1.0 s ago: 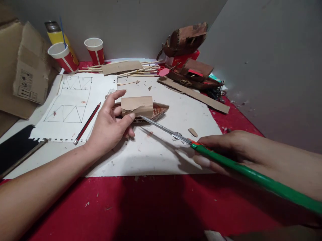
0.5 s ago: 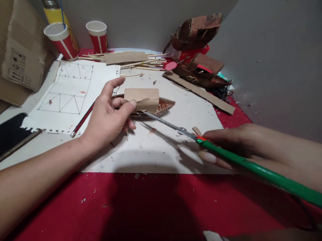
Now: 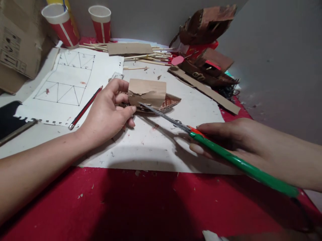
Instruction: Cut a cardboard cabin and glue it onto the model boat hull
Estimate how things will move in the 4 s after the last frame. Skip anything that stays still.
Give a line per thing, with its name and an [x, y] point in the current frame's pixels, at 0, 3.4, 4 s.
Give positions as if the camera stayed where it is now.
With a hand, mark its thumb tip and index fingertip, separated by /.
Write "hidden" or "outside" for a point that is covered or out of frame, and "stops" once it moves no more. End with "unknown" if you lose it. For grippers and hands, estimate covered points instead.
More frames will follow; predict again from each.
model boat with cardboard cabin: [151, 98] [143, 79] [164, 97]
green and orange handled scissors: hidden [182, 153] [287, 152]
left hand: [137, 112]/[133, 88] [123, 96]/[119, 93] [139, 124]/[116, 89]

